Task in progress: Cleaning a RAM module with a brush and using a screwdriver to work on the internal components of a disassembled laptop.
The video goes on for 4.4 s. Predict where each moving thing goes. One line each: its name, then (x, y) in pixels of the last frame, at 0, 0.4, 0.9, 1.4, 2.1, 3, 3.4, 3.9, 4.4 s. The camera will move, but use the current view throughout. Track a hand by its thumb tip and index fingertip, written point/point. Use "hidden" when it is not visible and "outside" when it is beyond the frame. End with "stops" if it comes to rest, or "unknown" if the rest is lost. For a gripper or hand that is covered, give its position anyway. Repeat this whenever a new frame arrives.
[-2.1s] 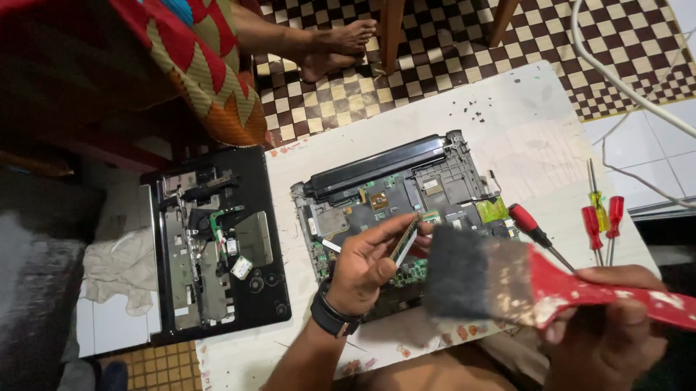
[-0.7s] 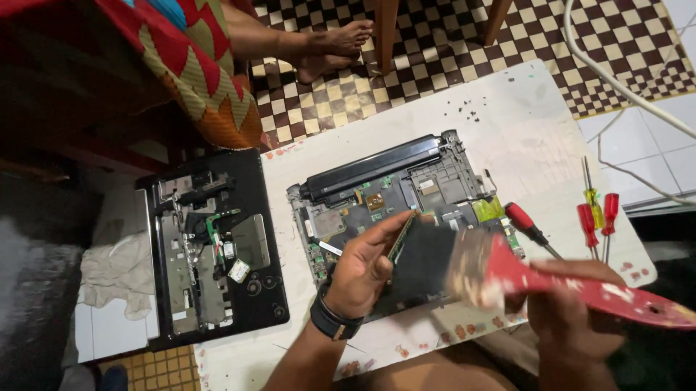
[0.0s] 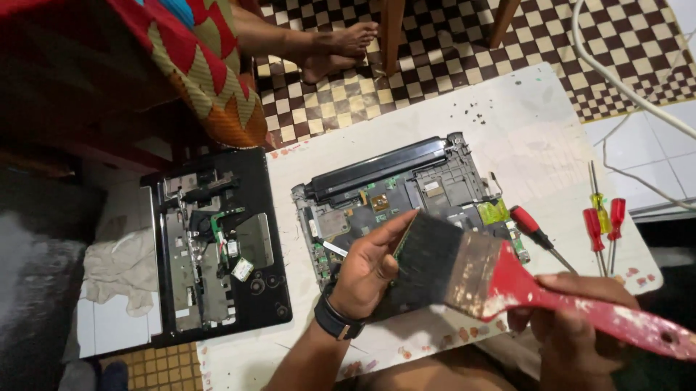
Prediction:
red-handled paintbrush: (513, 285) (527, 249) (531, 249) (550, 220) (499, 280) (504, 255) (520, 273) (523, 260) (531, 239)
green RAM module: (403, 237) (408, 243) (411, 250) (413, 243) (406, 224) (390, 236) (392, 233) (394, 232) (401, 238)
left hand: (392, 261)/(415, 213) (400, 261)/(413, 213) (402, 260)/(422, 213) (398, 262)/(421, 218) (380, 254)/(412, 214) (360, 235)/(393, 241) (388, 229)/(405, 225) (387, 231)/(405, 218) (406, 244)/(417, 215)
right hand: (563, 308)/(546, 280) (563, 270)/(556, 252) (569, 265)/(568, 253) (582, 238)/(585, 232) (542, 301)/(532, 279) (534, 282)/(531, 261) (564, 297)/(553, 274) (561, 287)/(555, 268) (570, 254)/(566, 240)

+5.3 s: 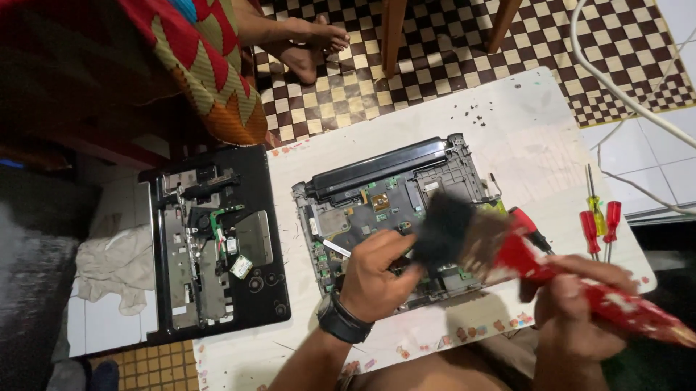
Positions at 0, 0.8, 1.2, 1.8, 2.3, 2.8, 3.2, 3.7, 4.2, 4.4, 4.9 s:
red-handled paintbrush: (520, 257) (554, 263) (529, 279) (560, 254) (514, 261) (532, 237) (531, 255) (581, 236) (598, 233) stops
green RAM module: (409, 249) (414, 240) (414, 238) (424, 228) (419, 229) (413, 231) (410, 237) (350, 218) (240, 243) (252, 239) (253, 235)
left hand: (429, 257)/(429, 242) (418, 245)/(418, 226) (418, 250)/(430, 230) (412, 245)/(425, 215) (406, 245)/(410, 210) (414, 243)/(411, 211) (402, 250)/(413, 213) (361, 232)/(342, 194) (253, 245)/(239, 219) (258, 247)/(246, 220) (263, 243)/(249, 228)
right hand: (560, 281)/(555, 267) (602, 287)/(599, 279) (573, 301)/(565, 281) (603, 271)/(595, 261) (557, 266)/(540, 252) (570, 251)/(569, 242) (575, 277)/(573, 264) (624, 265)/(611, 249) (638, 269)/(593, 268) (637, 273)/(593, 267) (638, 271)/(613, 244)

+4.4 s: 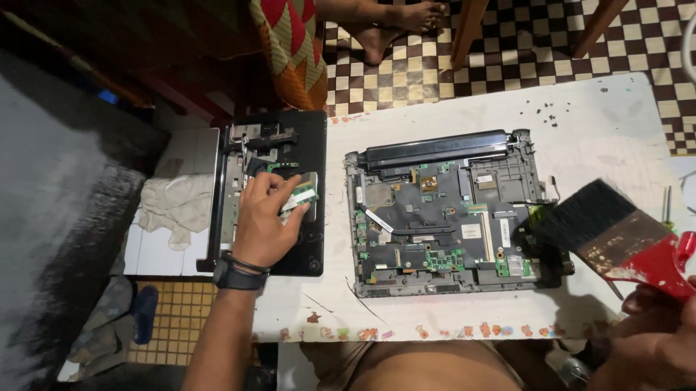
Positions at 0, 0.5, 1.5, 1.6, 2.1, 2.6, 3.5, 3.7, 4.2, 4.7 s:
red-handled paintbrush: (661, 264) (659, 263) (589, 284) (591, 262) (550, 282) (555, 245) (658, 250) (683, 241) (637, 304) (648, 296)
left hand: (305, 205)/(298, 178) (309, 203)/(299, 186) (409, 271)/(392, 224) stops
right hand: outside/(647, 296) outside/(678, 276) (629, 303)/(629, 300) (619, 281)/(623, 264) (579, 288)/(573, 272) (577, 255)/(579, 242) outside outside (684, 318)/outside (692, 301)/outside

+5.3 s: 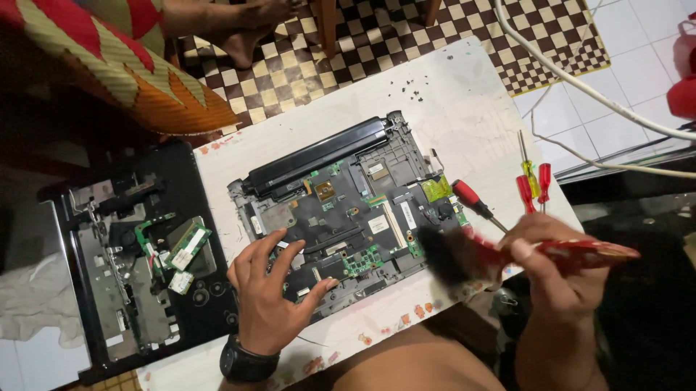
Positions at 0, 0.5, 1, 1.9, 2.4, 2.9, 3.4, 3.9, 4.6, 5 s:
red-handled paintbrush: (500, 255) (471, 239) (399, 210) (339, 236) (323, 248) (325, 228) (292, 295) (312, 262) (370, 322) (504, 155)
left hand: (332, 283)/(304, 245) (333, 283)/(305, 245) (334, 284)/(302, 246) (328, 282)/(301, 245) (327, 288)/(291, 238) (324, 279)/(252, 230) (321, 282)/(237, 231) (323, 286)/(259, 227) (334, 285)/(262, 227) (335, 285)/(264, 225)
right hand: (517, 247)/(516, 248) (491, 232)/(487, 234) (409, 205)/(409, 221) (351, 247)/(334, 237) (345, 255)/(303, 254) (348, 253)/(326, 236) (321, 302)/(297, 298) (343, 276)/(311, 270) (407, 341)/(376, 321) (523, 181)/(525, 166)

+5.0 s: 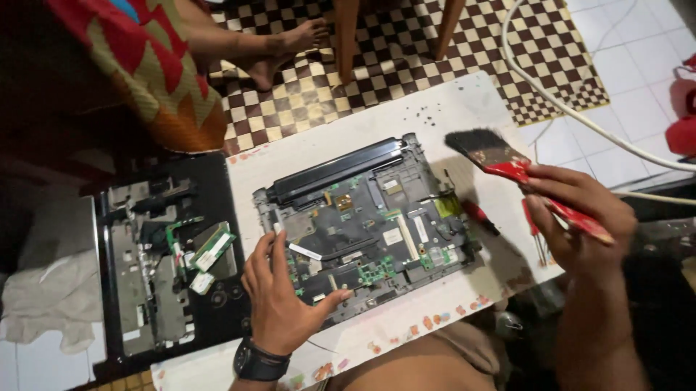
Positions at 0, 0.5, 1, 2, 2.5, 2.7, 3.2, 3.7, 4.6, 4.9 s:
red-handled paintbrush: (511, 174) (509, 175) (499, 185) (496, 191) stops
large red and black screwdriver: (483, 219) (483, 219) (483, 219) (483, 219) (483, 218) (485, 215) (506, 219) (423, 217) (434, 228) (429, 232)
right hand: (529, 197)/(530, 184) (519, 213)/(518, 185) (508, 229)/(499, 206) (503, 250)/(496, 217) (479, 225)/(489, 214) (480, 223)/(490, 213) (508, 226)/(514, 216) (429, 222)/(436, 214) (442, 236)/(450, 233) (438, 239)/(445, 232)

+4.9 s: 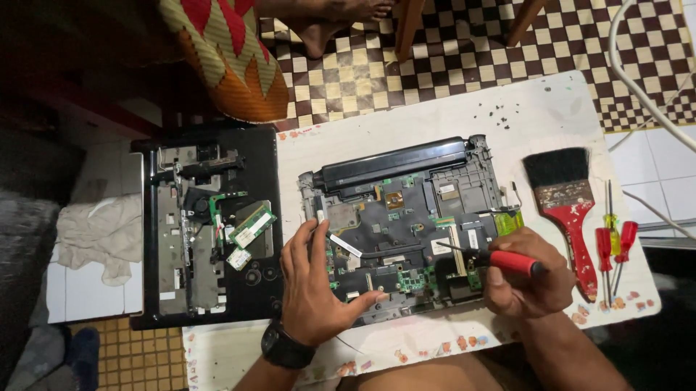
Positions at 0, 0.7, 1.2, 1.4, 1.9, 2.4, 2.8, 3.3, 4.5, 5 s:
large red and black screwdriver: (489, 257) (474, 232) (430, 229) (426, 229) (419, 233) (419, 233) (419, 233) (414, 237) (411, 245) (405, 243)
left hand: (384, 295)/(328, 222) (383, 296)/(328, 222) (374, 250)/(372, 218) (387, 235)/(403, 222) (384, 244)/(398, 238) (383, 244)/(398, 238) (383, 242)/(396, 239) (384, 242)/(397, 244) (392, 245)/(403, 240) (396, 244)/(401, 237)
right hand: (495, 264)/(506, 258) (483, 242)/(487, 228) (429, 241)/(426, 218) (430, 239)/(420, 214) (419, 246)/(407, 221) (420, 246)/(407, 219) (423, 249)/(408, 221) (414, 249)/(398, 227) (401, 256)/(400, 235) (405, 252)/(391, 221)

